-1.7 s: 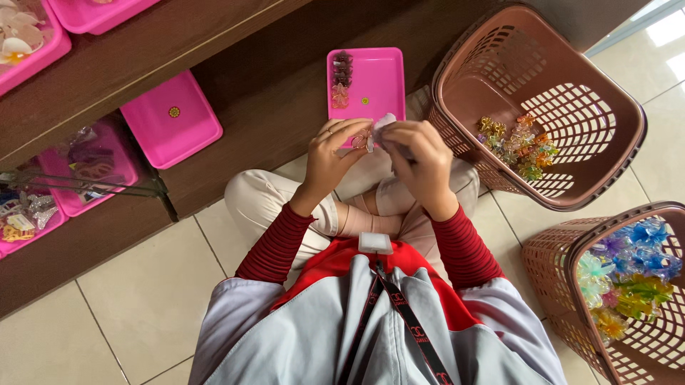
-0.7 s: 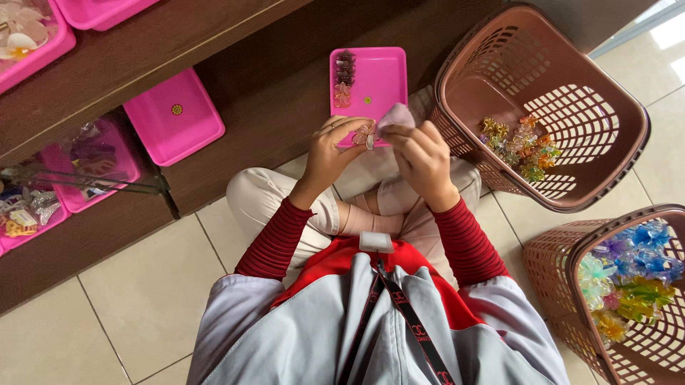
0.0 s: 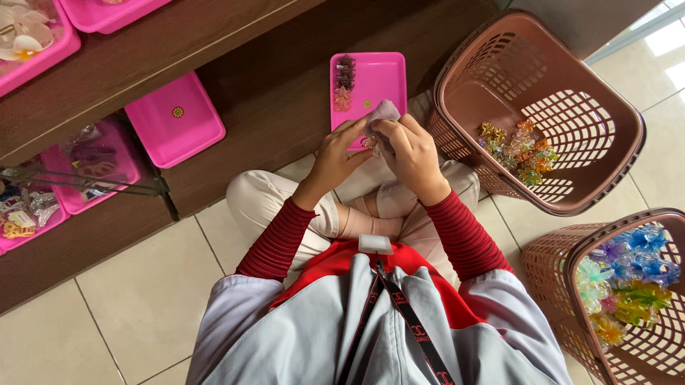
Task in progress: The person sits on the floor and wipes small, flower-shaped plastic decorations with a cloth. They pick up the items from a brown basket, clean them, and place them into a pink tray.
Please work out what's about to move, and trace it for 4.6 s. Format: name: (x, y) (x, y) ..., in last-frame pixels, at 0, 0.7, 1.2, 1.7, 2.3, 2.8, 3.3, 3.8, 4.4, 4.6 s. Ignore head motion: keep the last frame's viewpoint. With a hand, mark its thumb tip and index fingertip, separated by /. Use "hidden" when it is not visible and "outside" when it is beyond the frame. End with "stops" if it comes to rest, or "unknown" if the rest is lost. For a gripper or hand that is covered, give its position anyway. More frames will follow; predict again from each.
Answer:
pale purple cloth: (384, 115) (387, 121) (392, 143) (381, 139) (363, 125) (362, 122) (376, 116) (540, 147) (584, 168) (589, 166)
translucent peach plastic flower: (369, 142) (365, 136) (363, 132) (357, 129) (346, 115) stops
left hand: (374, 151)/(371, 116) (373, 150)/(373, 123) (367, 136)/(365, 116) (351, 136)/(344, 128) (337, 121)/(336, 120) (340, 122)/(339, 120) (341, 121)/(339, 116) (452, 104)/(451, 103) (521, 141)/(523, 137) (498, 151)/(498, 152)
right hand: (379, 132)/(376, 127) (384, 138)/(378, 136) (374, 142)/(377, 139) (366, 136)/(366, 136) (354, 125)/(350, 123) (355, 123)/(350, 118) (367, 117)/(368, 110) (539, 127)/(543, 126) (592, 154)/(595, 153) (594, 153)/(597, 151)

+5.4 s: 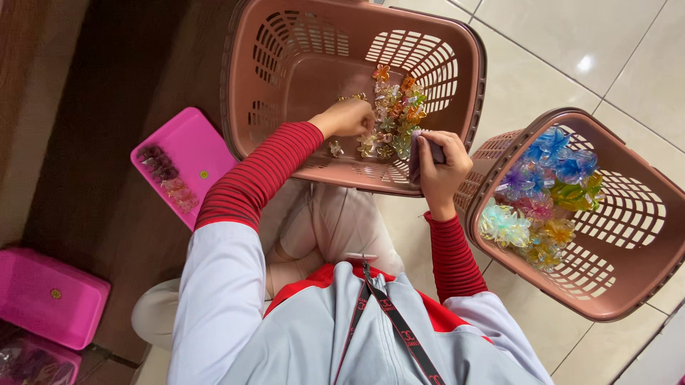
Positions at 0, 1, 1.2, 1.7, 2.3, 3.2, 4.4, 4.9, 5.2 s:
pale purple cloth: (423, 156) (305, 248) (276, 268) (205, 306) (189, 303) (188, 332) (165, 319) (158, 340) (171, 303)
translucent peach plastic flower: hidden (276, 228) (244, 252) (209, 282) (193, 289) (190, 288) (179, 291) (174, 292) (179, 300)
left hand: (368, 136)/(368, 134) (283, 244)/(265, 217) (265, 260)/(241, 237) (227, 282)/(203, 274) (209, 286)/(186, 283) (205, 288)/(183, 283) (197, 291)/(171, 287) (192, 289)/(165, 290) (195, 299)/(167, 296)
right hand: (420, 135)/(422, 133) (280, 239)/(282, 225) (258, 261)/(254, 259) (201, 310)/(193, 303) (194, 316)/(184, 320) (181, 339)/(181, 334) (168, 337)/(167, 334) (159, 353)/(157, 353) (174, 310)/(168, 314)

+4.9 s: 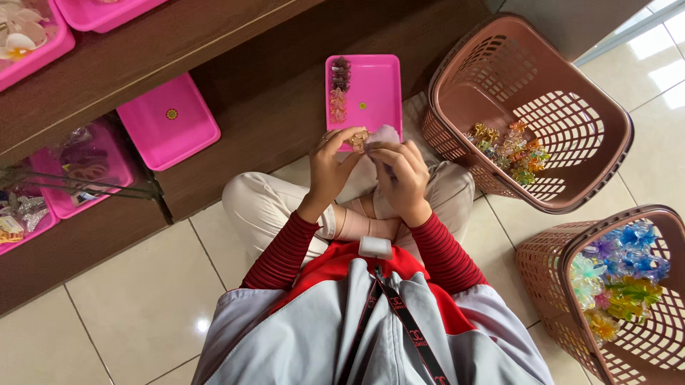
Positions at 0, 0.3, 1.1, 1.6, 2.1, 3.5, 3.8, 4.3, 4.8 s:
pale purple cloth: (384, 140) (390, 130) (395, 158) (393, 159) (380, 141) (380, 124) (379, 135) (375, 143) (366, 148)
right hand: (371, 153)/(368, 152) (383, 139)/(376, 139) (373, 147)/(373, 148) (377, 150)/(379, 144) (374, 158)/(368, 158) (367, 140)/(360, 143) (366, 151)/(362, 153) (371, 148)/(371, 150) (354, 164)/(355, 164)

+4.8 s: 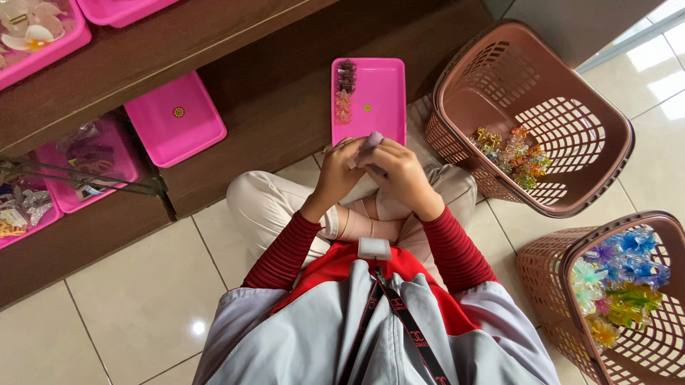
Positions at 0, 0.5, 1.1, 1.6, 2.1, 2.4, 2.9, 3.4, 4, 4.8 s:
pale purple cloth: (372, 148) (395, 154) (396, 151) (391, 155) (387, 155) (387, 155) (386, 159) (386, 157) (391, 171) (407, 159)
translucent peach plastic flower: (369, 150) (371, 150) (372, 148) (370, 152) (368, 154) (368, 152) (350, 151) (353, 151) (348, 148) (367, 153)
left hand: (372, 160)/(374, 141) (379, 161)/(370, 138) (380, 158)/(367, 150) (375, 156)/(368, 143) (374, 155)/(369, 145) (370, 154)/(374, 141) (376, 152)/(365, 147) (375, 146)/(371, 145) (372, 145)/(370, 146) (376, 164)/(380, 137)
right hand: (361, 163)/(362, 164) (387, 139)/(391, 131) (377, 156)/(381, 127) (384, 141)/(385, 137) (388, 141)/(391, 142) (392, 141)/(397, 144) (388, 146)/(393, 149) (392, 141)/(396, 143) (378, 150)/(380, 139) (390, 155)/(390, 159)

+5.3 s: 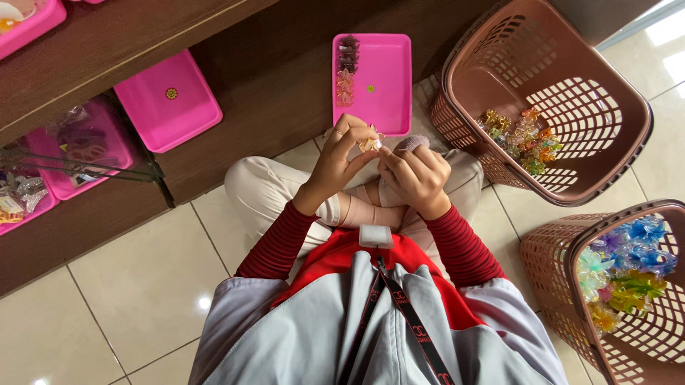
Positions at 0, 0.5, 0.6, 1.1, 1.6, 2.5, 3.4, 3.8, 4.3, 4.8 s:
pale purple cloth: (412, 145) (413, 143) (412, 143) (401, 158) (395, 163) (405, 168) (395, 172) (399, 166) (390, 147) (373, 138)
translucent peach plastic flower: (369, 141) (370, 140) (370, 140) (370, 142) (371, 140) (376, 133) (379, 130) (374, 129) (366, 120) (349, 116)
left hand: (378, 153)/(378, 136) (379, 151)/(376, 136) (379, 152)/(376, 140) (380, 151)/(378, 142) (371, 144)/(379, 137) (374, 139)/(378, 136) (379, 145)/(379, 120) (370, 137)/(371, 117) (365, 129)/(365, 115) (343, 121)/(338, 118)
right hand: (386, 158)/(385, 155) (386, 157)/(387, 154) (388, 158)/(385, 154) (386, 151)/(386, 150) (379, 155)/(377, 149) (383, 145)/(384, 142) (382, 142)/(386, 141) (389, 134)/(391, 130) (366, 129)/(375, 113) (358, 125)/(353, 113)

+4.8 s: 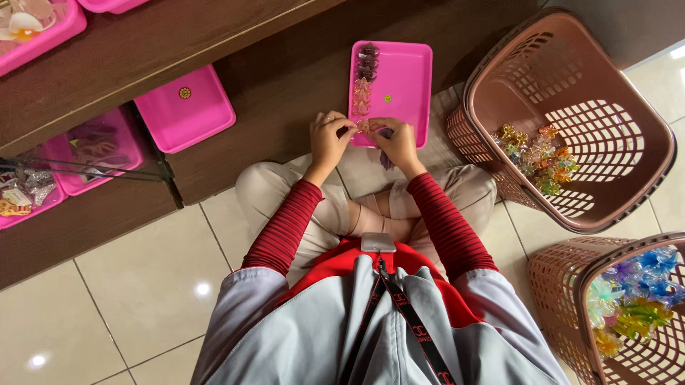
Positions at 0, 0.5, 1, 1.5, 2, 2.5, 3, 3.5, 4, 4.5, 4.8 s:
pale purple cloth: (386, 151) (382, 147) (402, 148) (586, 194) (602, 199) (604, 197) (603, 201) (566, 196) (451, 195) (439, 175) (406, 158)
translucent peach plastic flower: hidden hidden hidden hidden hidden hidden (536, 166) (545, 148) (441, 164) (394, 166) (384, 165)
left hand: (357, 131)/(353, 128) (353, 125)/(350, 123) (361, 121)/(359, 117) (508, 123)/(511, 120) (531, 152)/(530, 155) (498, 167)/(506, 168) (538, 168)/(539, 163) (544, 140)/(536, 142) (438, 166)/(431, 148) (402, 173)/(401, 152) (397, 170)/(397, 153)
right hand: (372, 137)/(368, 124) (369, 127)/(373, 121) (394, 123)/(399, 119) (598, 166)/(598, 170) (614, 177)/(612, 182) (617, 180)/(612, 185) (616, 180)/(612, 185) (564, 170)/(575, 163) (443, 169)/(449, 160) (435, 156)/(448, 142) (399, 176)/(389, 170)

